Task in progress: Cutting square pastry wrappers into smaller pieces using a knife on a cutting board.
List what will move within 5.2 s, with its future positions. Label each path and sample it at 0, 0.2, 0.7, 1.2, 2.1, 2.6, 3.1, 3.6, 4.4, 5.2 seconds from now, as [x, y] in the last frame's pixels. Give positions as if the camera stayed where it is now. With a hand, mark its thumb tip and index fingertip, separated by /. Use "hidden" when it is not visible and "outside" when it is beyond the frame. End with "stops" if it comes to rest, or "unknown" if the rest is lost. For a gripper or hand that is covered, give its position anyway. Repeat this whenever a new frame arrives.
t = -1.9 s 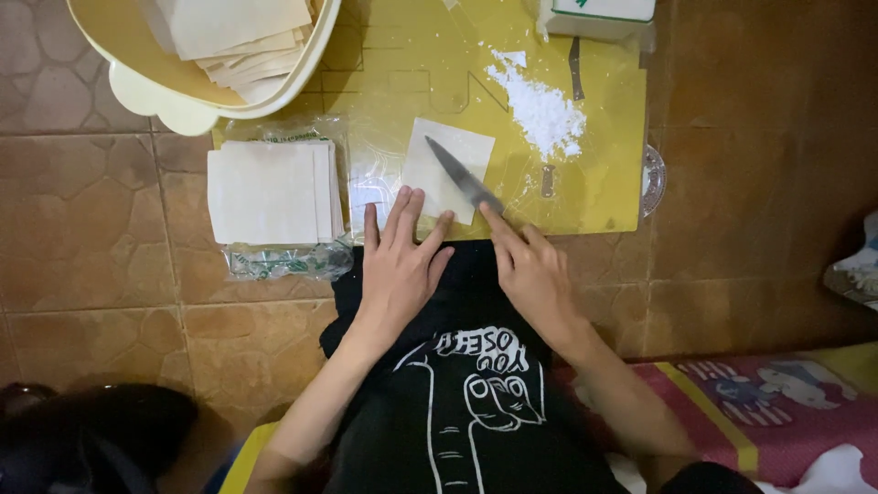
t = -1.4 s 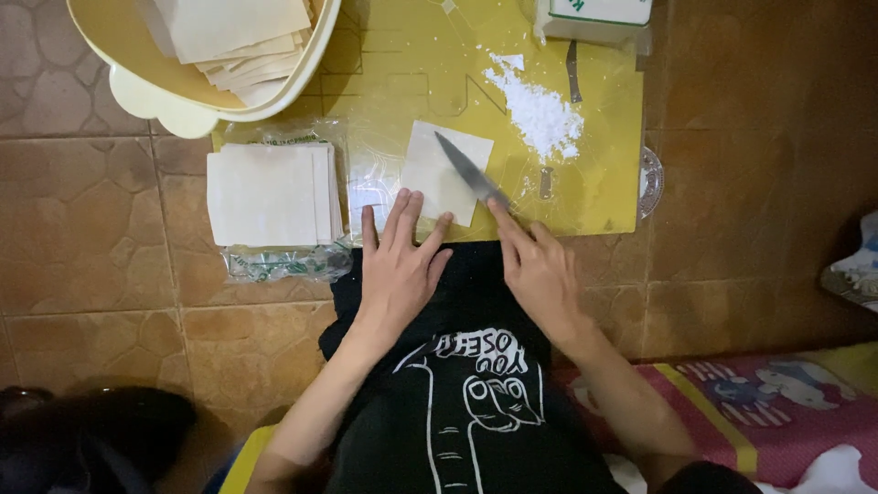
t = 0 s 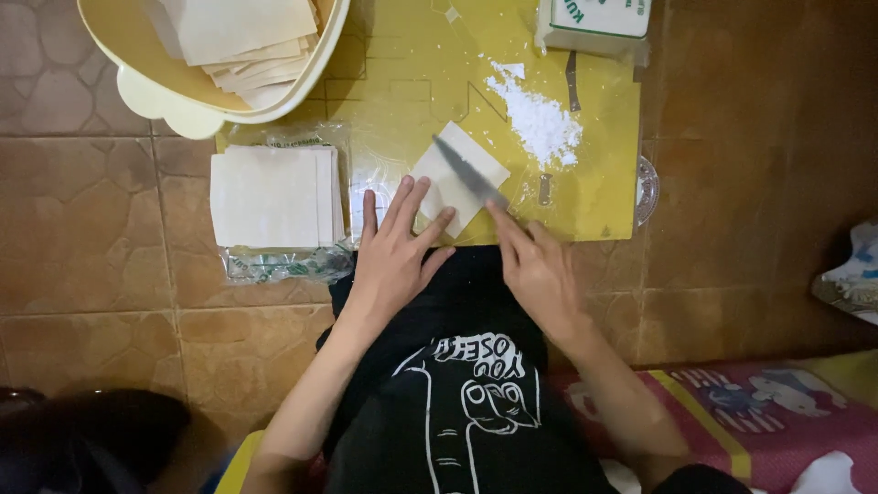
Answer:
kitchen knife with wooden handle: [488, 195] [500, 185] [501, 185] [530, 185] [494, 194] [519, 181] [552, 175] [550, 179] [495, 200] [501, 203]
square pastry wrapper: [454, 178] [455, 178] [456, 178] [454, 176] [436, 173] [438, 174] [457, 180] [452, 179] stops
left hand: [455, 245]/[454, 211] [454, 245]/[454, 211] [454, 245]/[454, 211] [455, 251]/[457, 210] [462, 252]/[450, 212] [449, 243]/[451, 213] [451, 211]/[454, 212] [422, 183]/[429, 167] [466, 252]/[460, 215] [461, 251]/[459, 214]
right hand: [499, 235]/[486, 206] [504, 232]/[493, 201] [509, 226]/[498, 193] [540, 231]/[530, 198] [504, 238]/[491, 207] [528, 222]/[517, 191] [569, 223]/[560, 190] [565, 227]/[553, 195] [503, 245]/[492, 214] [514, 242]/[501, 213]

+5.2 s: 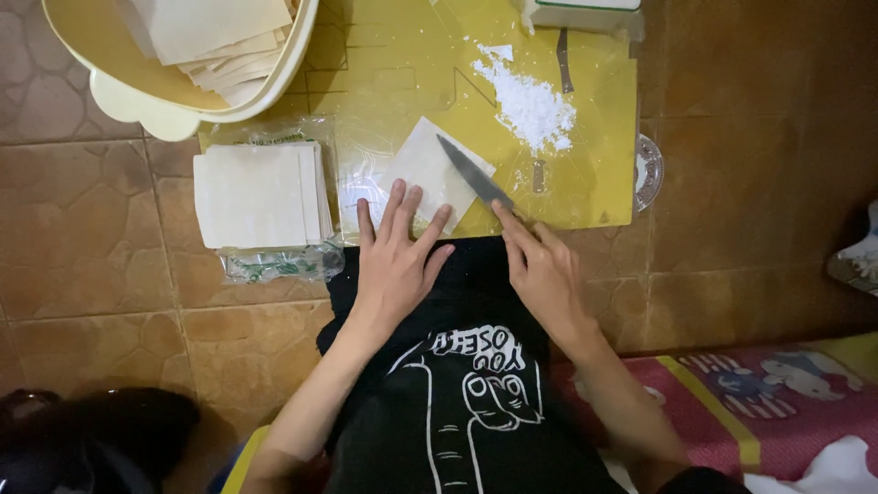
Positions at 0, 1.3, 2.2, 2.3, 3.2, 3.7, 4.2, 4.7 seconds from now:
kitchen knife with wooden handle: [491, 195] [518, 188] [475, 187] [486, 174] [474, 179] [479, 177] [503, 169] [505, 183]
right hand: [506, 235]/[492, 206] [531, 231]/[517, 200] [491, 226]/[478, 196] [494, 221]/[483, 190] [489, 224]/[475, 194] [493, 219]/[483, 187] [511, 212]/[502, 179] [514, 227]/[503, 194]

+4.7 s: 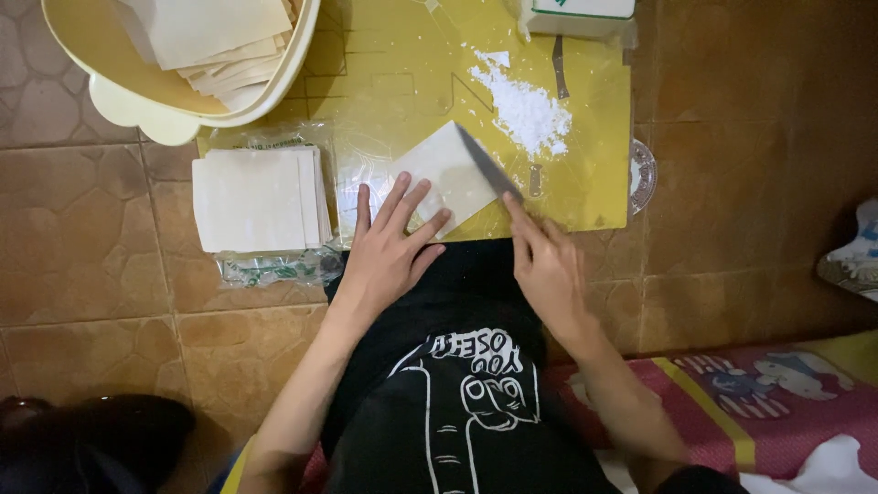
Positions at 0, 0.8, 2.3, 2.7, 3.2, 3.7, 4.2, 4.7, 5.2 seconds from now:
kitchen knife with wooden handle: [503, 187] [510, 189] [486, 191] [474, 191] [475, 184] [470, 179] [478, 176] [483, 193] [496, 174]
left hand: [447, 245]/[451, 216] [440, 235]/[428, 197] [459, 245]/[440, 198] stops
right hand: [513, 230]/[501, 198] [521, 234]/[508, 199] [501, 235]/[486, 203] [494, 233]/[479, 202] [495, 224]/[480, 193] [493, 221]/[477, 189] [496, 218]/[483, 180] [499, 237]/[486, 203] [508, 226]/[494, 192]

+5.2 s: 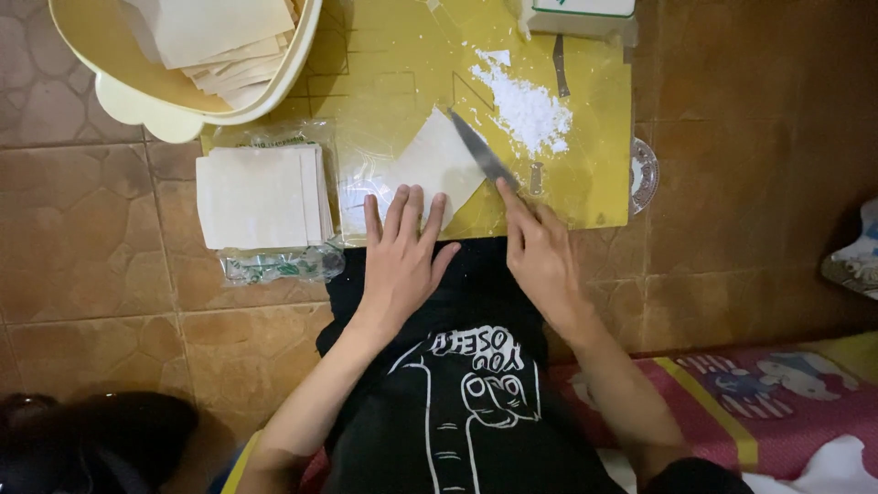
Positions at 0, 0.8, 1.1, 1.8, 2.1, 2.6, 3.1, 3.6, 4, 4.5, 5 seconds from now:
kitchen knife with wooden handle: [497, 173] [526, 176] [477, 207] [472, 196] [474, 192] [494, 183] [457, 201] [454, 199] [466, 189] [493, 175] [503, 170]
square pastry wrapper: [434, 169] [448, 180] [447, 179] [443, 178] [444, 177] [444, 179] [461, 165] stops
right hand: [509, 225]/[495, 190] [540, 225]/[526, 188] [490, 253]/[477, 215] [490, 239]/[477, 207] [491, 236]/[479, 202] [507, 226]/[493, 190] [478, 242]/[461, 207] [477, 239]/[458, 206] [486, 233]/[469, 198] [505, 224]/[489, 187] [512, 217]/[498, 179]

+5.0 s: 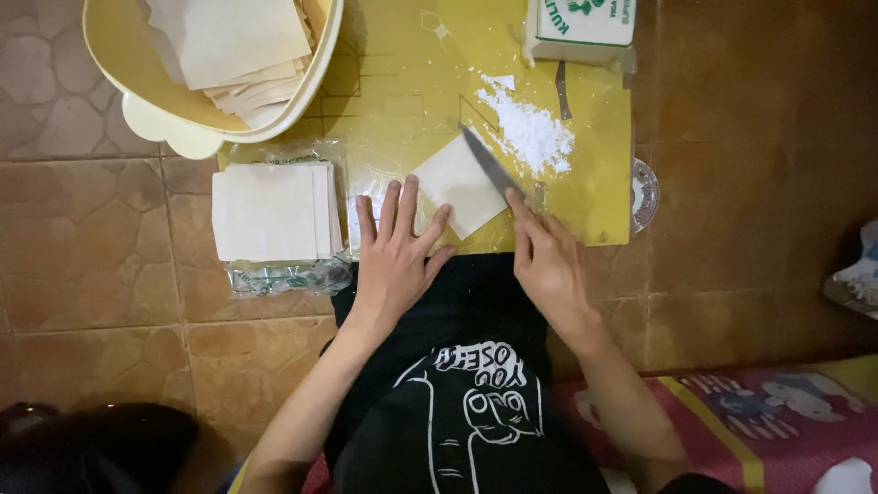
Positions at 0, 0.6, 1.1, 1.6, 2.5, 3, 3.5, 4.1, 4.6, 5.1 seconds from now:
kitchen knife with wooden handle: [508, 188] [501, 193] [521, 188] [544, 199] [435, 218] [435, 218] [435, 218] [435, 218] [435, 218] [494, 183]
square pastry wrapper: [466, 182] [468, 183] [467, 182] [458, 204] [447, 189] [328, 107] [235, 30] stops
square pastry wrapper: [265, 214] [265, 214] [265, 214] [265, 214] [265, 214] [265, 214] [265, 214] [266, 214] [327, 213] [433, 193]
left hand: [458, 249]/[447, 211] [458, 248]/[447, 210] [462, 257]/[449, 211] [467, 257]/[465, 226] [414, 211]/[387, 160] [261, 146]/[206, 80] [133, 95]/[79, 57] [208, 231]/[194, 233] [260, 216]/[248, 202] [402, 220]/[399, 187]
right hand: [516, 233]/[503, 196] [517, 234]/[503, 201] [538, 230]/[523, 195] [557, 235]/[551, 201] [452, 209]/[457, 179] [317, 129]/[320, 72] [240, 21]/outside [297, 214]/[284, 177] [341, 218]/[344, 195] [478, 191]/[483, 153]

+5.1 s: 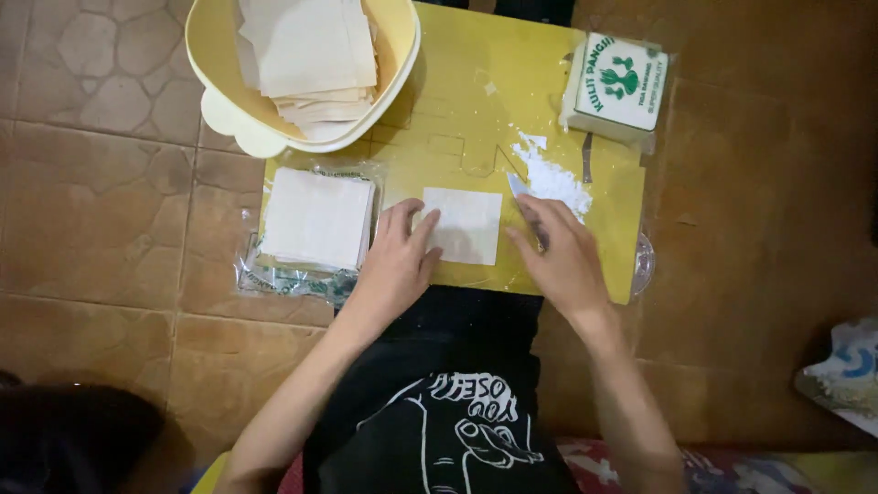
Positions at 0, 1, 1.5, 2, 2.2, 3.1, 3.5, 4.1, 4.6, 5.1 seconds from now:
kitchen knife with wooden handle: [535, 226] [512, 256] [505, 250] [511, 245] [508, 248] [538, 241] [498, 245] [517, 238] [534, 228] [503, 233]
square pastry wrapper: [461, 226] [460, 214] [445, 220] [445, 219] [446, 219] [445, 219] [472, 211] stops
left hand: [432, 246]/[435, 216] [466, 287]/[462, 249] [465, 282]/[462, 247] [466, 282]/[463, 247] [465, 281]/[464, 246] [464, 283]/[466, 247] [470, 272]/[472, 237] stops
right hand: [508, 231]/[518, 199] [513, 289]/[515, 257] [504, 288]/[498, 260] [505, 288]/[498, 259] [505, 286]/[500, 259] [534, 279]/[530, 249] [500, 283]/[493, 253] [520, 275]/[513, 247] [534, 270]/[532, 239] [506, 273]/[500, 241]

